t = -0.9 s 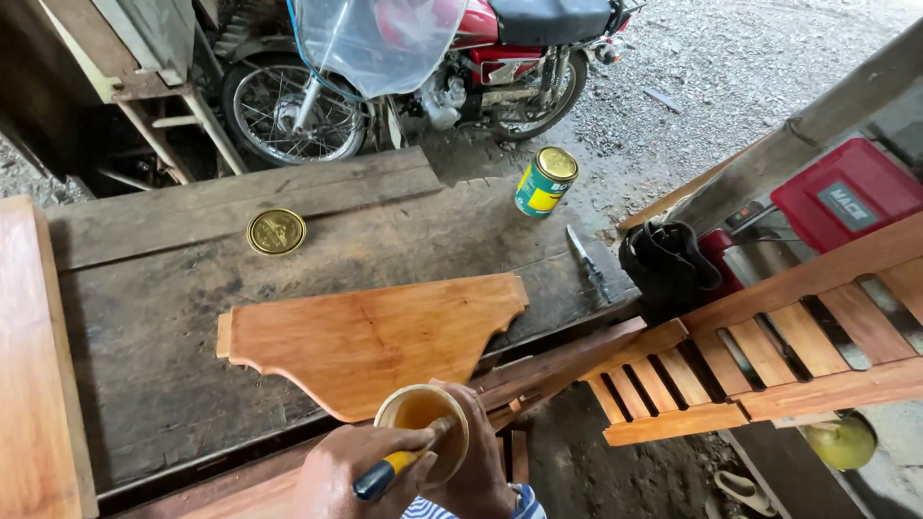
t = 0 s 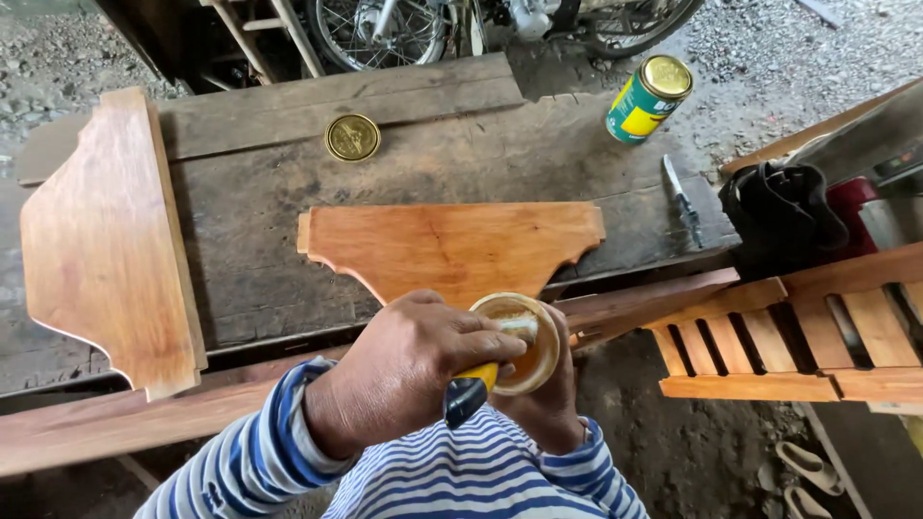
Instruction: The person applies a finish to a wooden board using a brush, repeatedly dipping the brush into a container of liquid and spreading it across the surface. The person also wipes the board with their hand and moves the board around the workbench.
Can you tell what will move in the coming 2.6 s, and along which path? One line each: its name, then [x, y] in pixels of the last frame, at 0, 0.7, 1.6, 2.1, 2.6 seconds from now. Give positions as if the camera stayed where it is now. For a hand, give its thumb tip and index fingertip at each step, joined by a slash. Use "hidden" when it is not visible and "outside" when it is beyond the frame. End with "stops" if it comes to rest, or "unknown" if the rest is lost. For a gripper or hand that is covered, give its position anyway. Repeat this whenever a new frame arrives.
paintbrush with yellow and black handle: [486, 371] [496, 378] [451, 355] [448, 332] [460, 323]
small plastic cup of varnish: [516, 343] [523, 330] [511, 331] [505, 324] [516, 320]
left hand: [499, 372]/[525, 349] [505, 347]/[523, 338] [495, 356]/[503, 332] [490, 349]/[496, 331] [505, 340]/[512, 318]

